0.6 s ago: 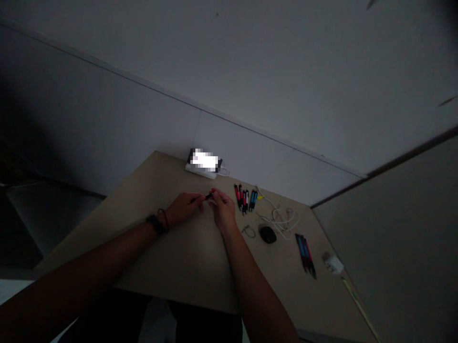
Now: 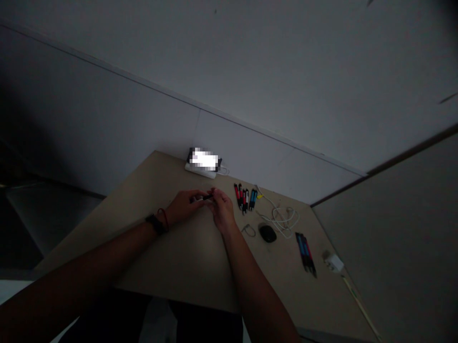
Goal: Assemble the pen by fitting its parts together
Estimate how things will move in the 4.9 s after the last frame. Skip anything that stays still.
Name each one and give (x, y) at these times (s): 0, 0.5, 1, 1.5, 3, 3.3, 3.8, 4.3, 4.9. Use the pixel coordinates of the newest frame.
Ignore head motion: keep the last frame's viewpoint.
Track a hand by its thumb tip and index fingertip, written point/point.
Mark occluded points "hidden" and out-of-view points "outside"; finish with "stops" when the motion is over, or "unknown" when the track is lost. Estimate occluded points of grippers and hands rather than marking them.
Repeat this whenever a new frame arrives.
left hand: (207, 203)/(208, 198) (207, 200)/(206, 200) (208, 203)/(207, 205) (204, 197)/(200, 197) stops
right hand: (216, 191)/(213, 192) (217, 192)/(217, 194) (224, 190)/(222, 189) (222, 192)/(221, 193) (221, 190)/(221, 189) (222, 191)/(222, 191) (222, 190)/(222, 194) stops

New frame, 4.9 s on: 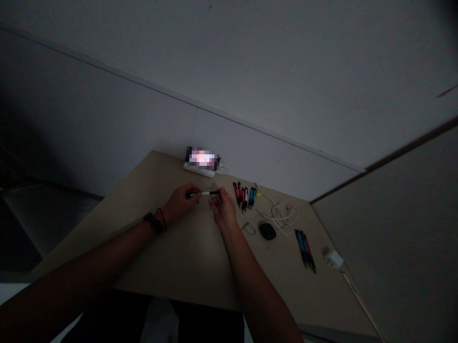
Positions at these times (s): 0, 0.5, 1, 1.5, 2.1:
black and white pen: (205, 193) (205, 192) (214, 202) stops
left hand: (202, 195)/(201, 195) (203, 195)/(201, 195) (211, 221)/(219, 206) (210, 226)/(212, 221) (210, 224)/(212, 218)

